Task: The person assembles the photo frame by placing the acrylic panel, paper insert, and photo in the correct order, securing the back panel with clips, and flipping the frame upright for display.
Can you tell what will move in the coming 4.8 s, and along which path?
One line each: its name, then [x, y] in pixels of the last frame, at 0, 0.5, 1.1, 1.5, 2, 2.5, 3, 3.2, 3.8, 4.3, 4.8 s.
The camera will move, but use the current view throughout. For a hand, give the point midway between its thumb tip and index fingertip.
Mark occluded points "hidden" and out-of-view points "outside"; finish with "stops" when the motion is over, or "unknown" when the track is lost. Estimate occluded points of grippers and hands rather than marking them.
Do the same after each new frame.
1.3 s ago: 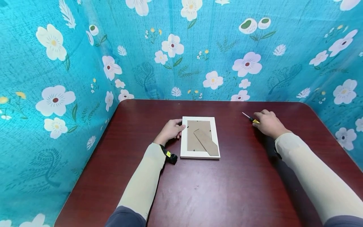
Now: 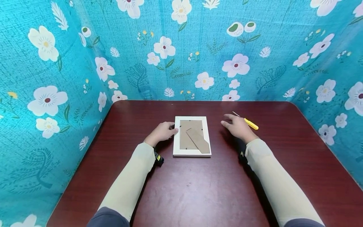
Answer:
white photo frame: [192, 135] [192, 135] [192, 135] [192, 135] [192, 134] [192, 133] [192, 130] [192, 129] [193, 128] [192, 123] [190, 120]
left hand: [180, 127] [179, 129] [179, 130] [180, 130] [181, 130] [181, 129] [183, 127] [182, 125] [183, 125] [181, 120] [177, 115]
right hand: [226, 119] [217, 124] [211, 129] [209, 131] [209, 130] [209, 128] [210, 125] [210, 124] [211, 121] [209, 119] [209, 118]

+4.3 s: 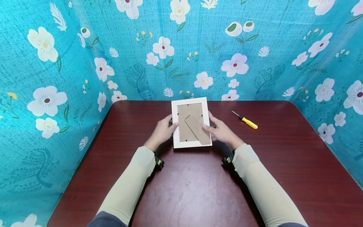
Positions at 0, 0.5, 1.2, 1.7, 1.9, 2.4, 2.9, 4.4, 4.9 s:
white photo frame: [191, 123] [189, 119] [187, 117] [187, 116] [187, 115] [187, 113] [193, 105] [193, 101] [192, 102]
left hand: [180, 120] [177, 115] [176, 111] [177, 107] [176, 105] [174, 104] [184, 104] [201, 102] [199, 102]
right hand: [208, 118] [208, 118] [205, 121] [201, 127] [200, 128] [198, 128] [198, 123] [193, 122] [193, 123]

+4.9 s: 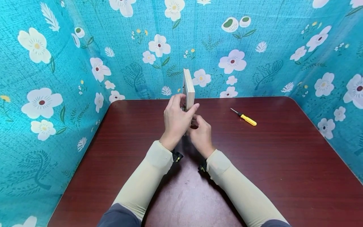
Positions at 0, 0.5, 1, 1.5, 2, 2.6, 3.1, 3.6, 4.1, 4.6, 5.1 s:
white photo frame: [189, 100] [187, 102] [185, 103] [183, 104] [182, 107] [184, 110] [186, 112] [187, 113] [189, 113] [189, 114] [188, 116]
left hand: [195, 100] [192, 101] [190, 100] [186, 97] [182, 96] [178, 96] [178, 97] [174, 97] [174, 97] [174, 99] [174, 100]
right hand: [190, 121] [187, 121] [185, 122] [185, 122] [189, 122] [202, 113] [208, 112] [216, 110] [217, 107] [212, 111] [208, 115]

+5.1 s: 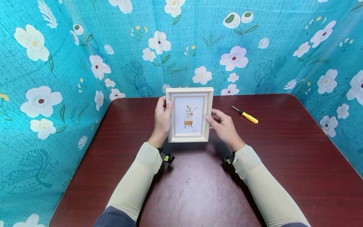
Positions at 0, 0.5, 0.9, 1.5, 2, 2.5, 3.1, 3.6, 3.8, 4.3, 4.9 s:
white photo frame: [189, 115] [190, 114] [192, 112] stops
left hand: [174, 98] [174, 99] [171, 102] [172, 107] [171, 109] [171, 108] [172, 104] [174, 102] [174, 103] [176, 101] [177, 99]
right hand: [209, 114] [210, 113] [212, 111] [213, 107] [211, 109] [211, 108] [212, 108] [213, 109] [212, 109] [212, 109] [211, 107]

